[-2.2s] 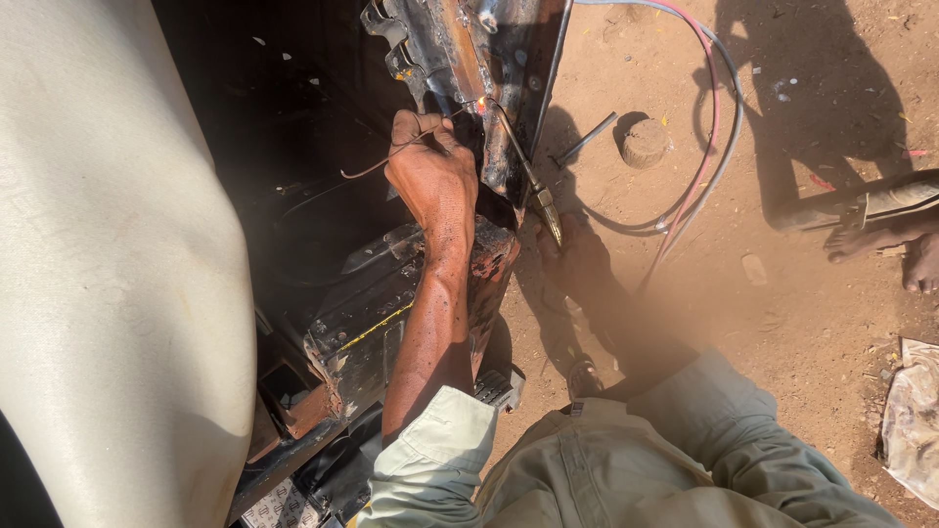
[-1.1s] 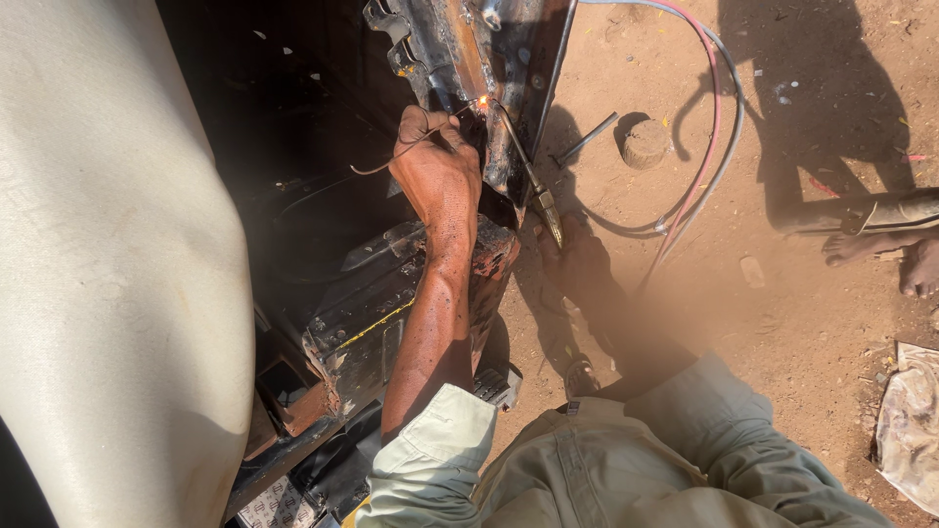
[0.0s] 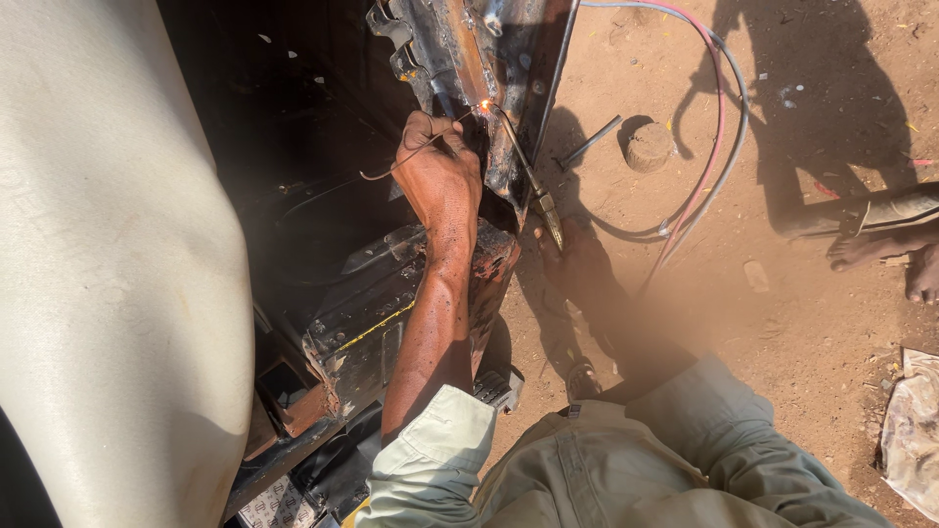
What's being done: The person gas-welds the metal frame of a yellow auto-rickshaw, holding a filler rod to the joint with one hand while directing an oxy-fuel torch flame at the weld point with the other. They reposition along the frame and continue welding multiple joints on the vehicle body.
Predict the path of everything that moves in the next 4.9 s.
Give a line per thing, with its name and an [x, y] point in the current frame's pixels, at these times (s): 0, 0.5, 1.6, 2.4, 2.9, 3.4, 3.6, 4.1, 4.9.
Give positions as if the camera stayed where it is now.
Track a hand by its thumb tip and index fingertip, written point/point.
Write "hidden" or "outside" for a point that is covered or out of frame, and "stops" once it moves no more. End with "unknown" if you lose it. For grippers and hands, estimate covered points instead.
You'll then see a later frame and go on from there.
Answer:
brass gas welding torch with hoses: [546, 202] [543, 205] [540, 204] [540, 205] [619, 236] [673, 272] [695, 271] [733, 238] [656, 92]
thin metal filler rod: [417, 150] [514, 213] [497, 150] [496, 149] [413, 254] [516, 355] [524, 401] [531, 414] [520, 215]
left hand: [447, 128]/[453, 133] [500, 197]/[508, 168] [508, 232]/[514, 170] [508, 237]/[512, 172] [442, 212]/[440, 216] [529, 337]/[517, 344] [539, 355]/[523, 363] [552, 350]/[535, 364] [535, 230]/[529, 230]
right hand: [533, 225]/[555, 228] [536, 235]/[560, 231] [539, 237]/[553, 220] [537, 237]/[555, 230] [612, 315]/[599, 274] [676, 311]/[666, 282] [690, 311]/[687, 288] [730, 274]/[718, 245] [662, 123]/[692, 123]

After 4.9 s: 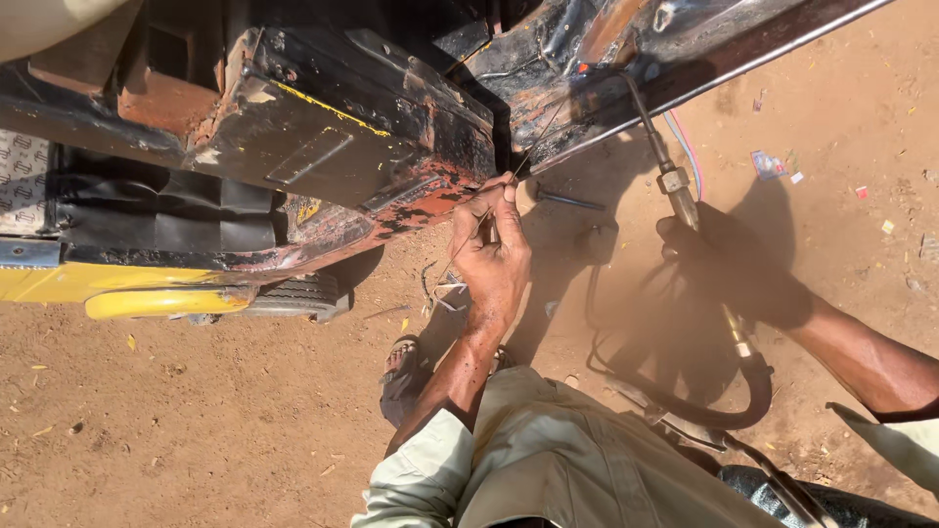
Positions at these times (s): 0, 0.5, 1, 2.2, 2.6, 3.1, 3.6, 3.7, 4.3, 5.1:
brass gas welding torch with hoses: [681, 201] [660, 171] [652, 172] [645, 181] stops
left hand: [508, 200]/[504, 195] [524, 191]/[523, 193] [525, 189]/[525, 193] [520, 186]/[520, 189] [520, 187]/[520, 186] [522, 187]/[521, 179] [523, 186]/[522, 177] [524, 187]/[521, 176] [522, 184]/[522, 183] [525, 181]/[521, 172]
right hand: [662, 226]/[673, 248] [647, 200]/[653, 220] [634, 203]/[637, 214] [627, 206]/[636, 229] stops

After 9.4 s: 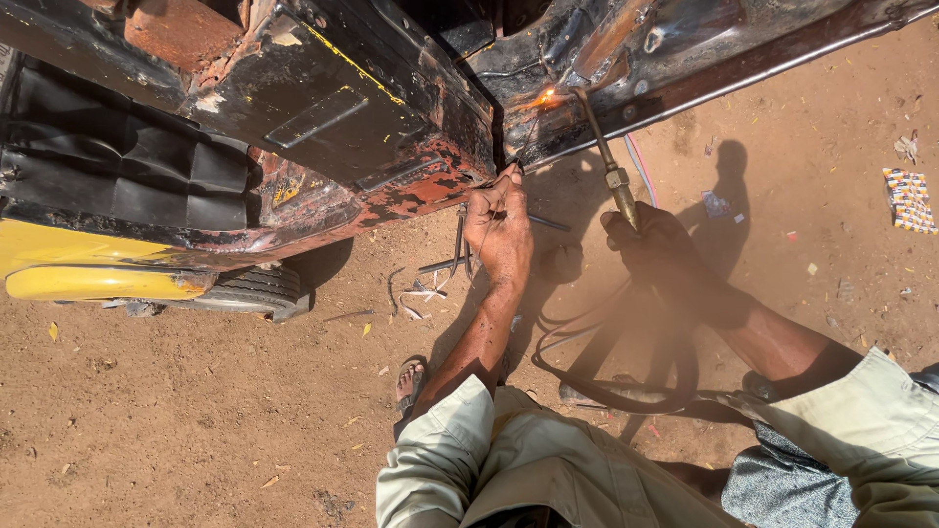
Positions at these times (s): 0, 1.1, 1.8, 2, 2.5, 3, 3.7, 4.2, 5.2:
right hand: [607, 219]/[618, 244] [606, 218]/[617, 242] [606, 220]/[617, 245] [605, 220]/[618, 245] [605, 217]/[615, 240] [607, 219]/[618, 242] [606, 221]/[618, 241] [605, 223]/[617, 241] [622, 221]/[631, 230]

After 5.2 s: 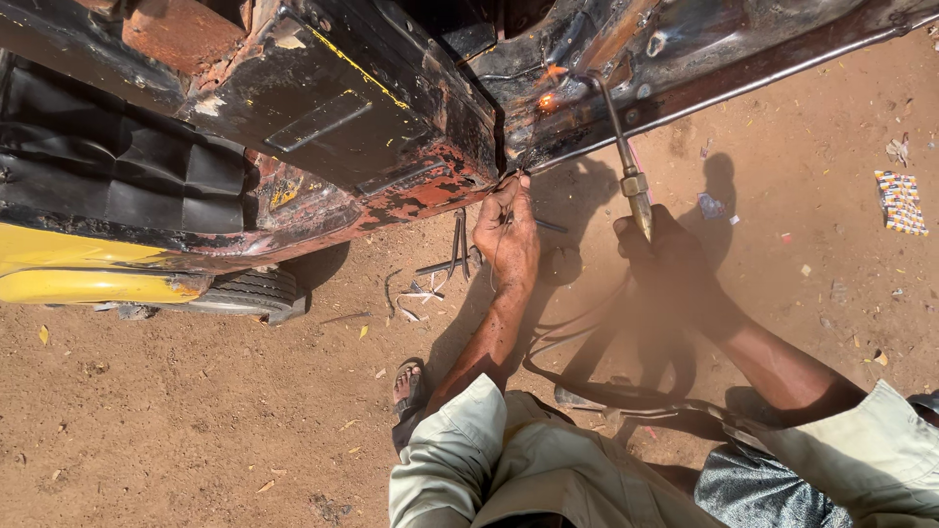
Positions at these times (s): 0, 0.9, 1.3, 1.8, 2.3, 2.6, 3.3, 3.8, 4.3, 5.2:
brass gas welding torch with hoses: [638, 201] [656, 156] [650, 148] [648, 150] [646, 152] [645, 153] [652, 152] [650, 156] [646, 156] [643, 160]
thin metal filler rod: [522, 170] [512, 175] [517, 163] [513, 163] [509, 166] [509, 165] [512, 158] stops
left hand: [525, 179]/[523, 177] [510, 189]/[501, 187] [506, 181]/[497, 178] [504, 179]/[495, 179] [503, 178]/[496, 178] stops
right hand: [623, 225]/[632, 234] [647, 192]/[666, 200] [640, 183]/[665, 194] [640, 183]/[661, 190] [637, 184]/[662, 184] [639, 185]/[659, 182] [647, 184]/[669, 183] [643, 188]/[661, 188] [643, 185]/[660, 185] [642, 188]/[653, 191]

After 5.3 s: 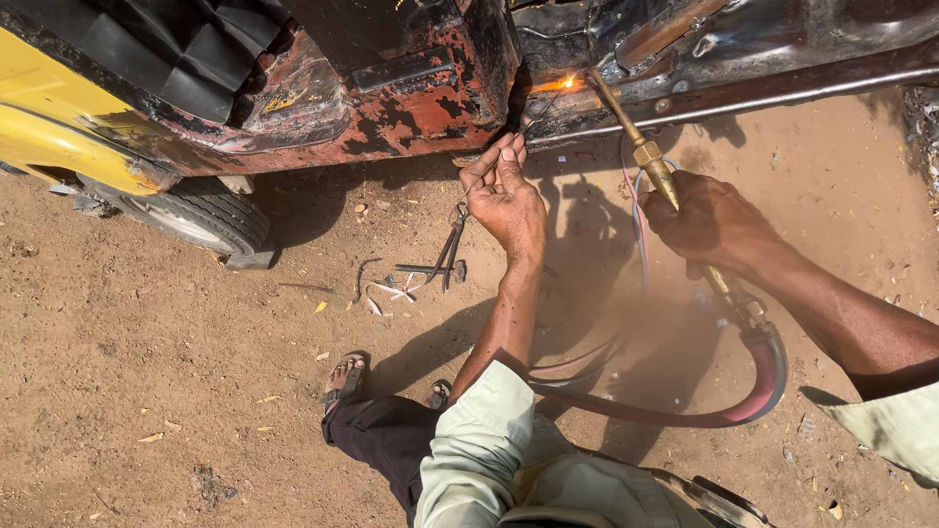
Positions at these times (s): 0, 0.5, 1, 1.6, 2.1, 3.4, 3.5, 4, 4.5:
right hand: [649, 197]/[658, 210] [649, 194]/[667, 199] [652, 197]/[670, 201] [654, 197]/[665, 204] [650, 196]/[670, 206] [650, 197]/[668, 202] [651, 197]/[673, 205] stops

